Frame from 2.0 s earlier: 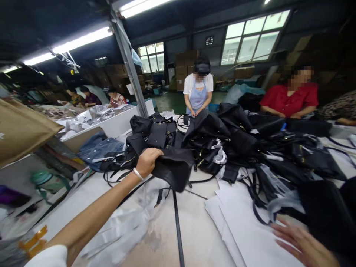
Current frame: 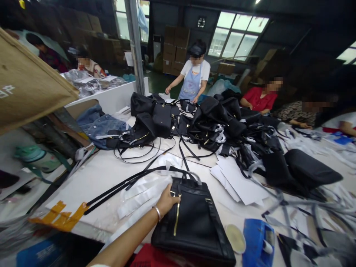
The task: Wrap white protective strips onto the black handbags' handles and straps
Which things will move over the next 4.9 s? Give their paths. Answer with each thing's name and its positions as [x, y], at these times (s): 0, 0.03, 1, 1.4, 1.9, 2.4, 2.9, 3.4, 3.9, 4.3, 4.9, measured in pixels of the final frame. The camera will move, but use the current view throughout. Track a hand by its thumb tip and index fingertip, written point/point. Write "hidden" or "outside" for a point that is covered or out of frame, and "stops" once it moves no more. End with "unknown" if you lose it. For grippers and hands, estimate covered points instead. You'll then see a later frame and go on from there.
black handbag with gold zipper and long straps: [192, 221] [194, 223] [188, 194] stops
bundle of white protective strips: [146, 194] [146, 194] [157, 205] [153, 204] [156, 199] [151, 190] [152, 198] [151, 194] [154, 197] [156, 192] [158, 193]
left hand: [180, 200]/[179, 190] [182, 198]/[181, 188] [152, 194]/[150, 190] [150, 183]/[146, 184] [163, 160]/[163, 160] [154, 154]/[153, 151] [156, 169]/[154, 169] [154, 168]/[153, 168] [153, 173]/[155, 171] [158, 175]/[157, 178] [162, 174]/[159, 174]

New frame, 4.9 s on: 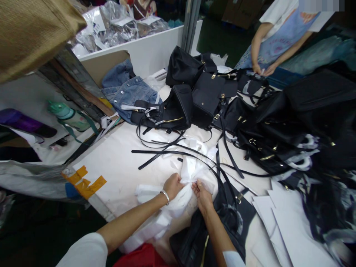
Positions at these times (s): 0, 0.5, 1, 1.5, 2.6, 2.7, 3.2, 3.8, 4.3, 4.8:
left hand: [185, 185]/[181, 182] [189, 186]/[187, 178] [191, 189]/[189, 185] [193, 193]/[187, 184] [190, 185]/[190, 183] [190, 186]/[191, 184] [193, 188]/[191, 186] [193, 188]/[191, 188] [190, 186]/[189, 186] [194, 189]/[190, 189]
right hand: [198, 181]/[197, 182] [198, 186]/[195, 183] [202, 191]/[201, 189] [202, 183]/[204, 186] [201, 188]/[201, 189] [199, 188]/[199, 184] [205, 179]/[204, 182] [217, 174]/[217, 177] [216, 167]/[216, 161] [197, 185]/[196, 186]

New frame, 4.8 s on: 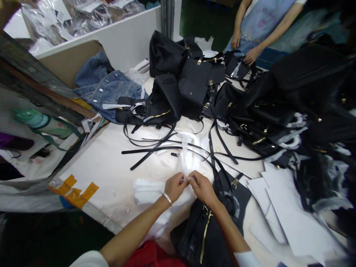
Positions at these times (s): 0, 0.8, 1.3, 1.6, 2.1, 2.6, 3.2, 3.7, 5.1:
left hand: [189, 182]/[185, 183] [184, 180]/[182, 179] [183, 180]/[181, 175] [184, 179]/[183, 176] [185, 174]/[184, 177] [179, 173]/[177, 177] [179, 177]/[176, 181] [179, 177]/[177, 180] [188, 177]/[186, 185]
right hand: [190, 178]/[190, 180] [184, 165]/[179, 163] [188, 190]/[182, 181] [196, 179]/[192, 179] [201, 174]/[196, 177] [199, 168]/[196, 173] [203, 174]/[199, 181] [204, 175]/[201, 182] [190, 183]/[189, 176]

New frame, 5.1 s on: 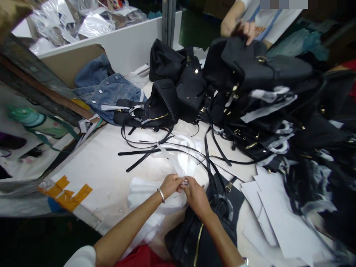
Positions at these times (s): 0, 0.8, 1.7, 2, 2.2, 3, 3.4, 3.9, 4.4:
bundle of white protective strips: [165, 191] [166, 192] [164, 191] [163, 192] [163, 191] [163, 192] [163, 192] [159, 197] [147, 207]
left hand: [184, 179]/[182, 187] [180, 187]/[183, 181] [177, 183]/[179, 182] [175, 182]/[178, 181] [175, 182]/[177, 181] [177, 188]/[177, 190] [176, 186]/[176, 189] [170, 190]/[170, 191] [151, 208]/[151, 196]
right hand: [186, 185]/[185, 178] [185, 183]/[183, 185] [182, 186]/[179, 182] [180, 184]/[179, 183] [180, 185]/[180, 181] [183, 187]/[180, 183] [187, 191]/[178, 182] [188, 189]/[182, 184] [159, 201]/[159, 196]

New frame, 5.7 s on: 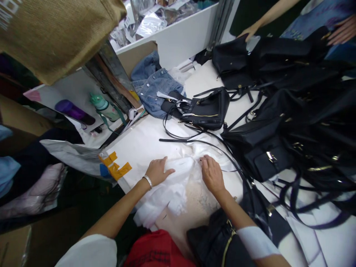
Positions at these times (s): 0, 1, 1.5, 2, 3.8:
bundle of white protective strips: [175, 177] [176, 168] [176, 159] [170, 166] [170, 166]
left hand: [173, 171]/[168, 159] [187, 159]/[189, 144] [189, 164]/[185, 146] [168, 204]/[167, 191] [213, 135]/[215, 136]
right hand: [205, 167]/[200, 159] outside/[244, 256] outside outside unknown

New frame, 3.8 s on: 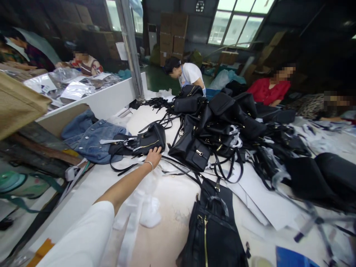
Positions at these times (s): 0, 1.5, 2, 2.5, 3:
left hand: [159, 157]/[161, 157] [167, 215]/[167, 214] outside [117, 263]/[119, 260] [128, 260]/[127, 263]

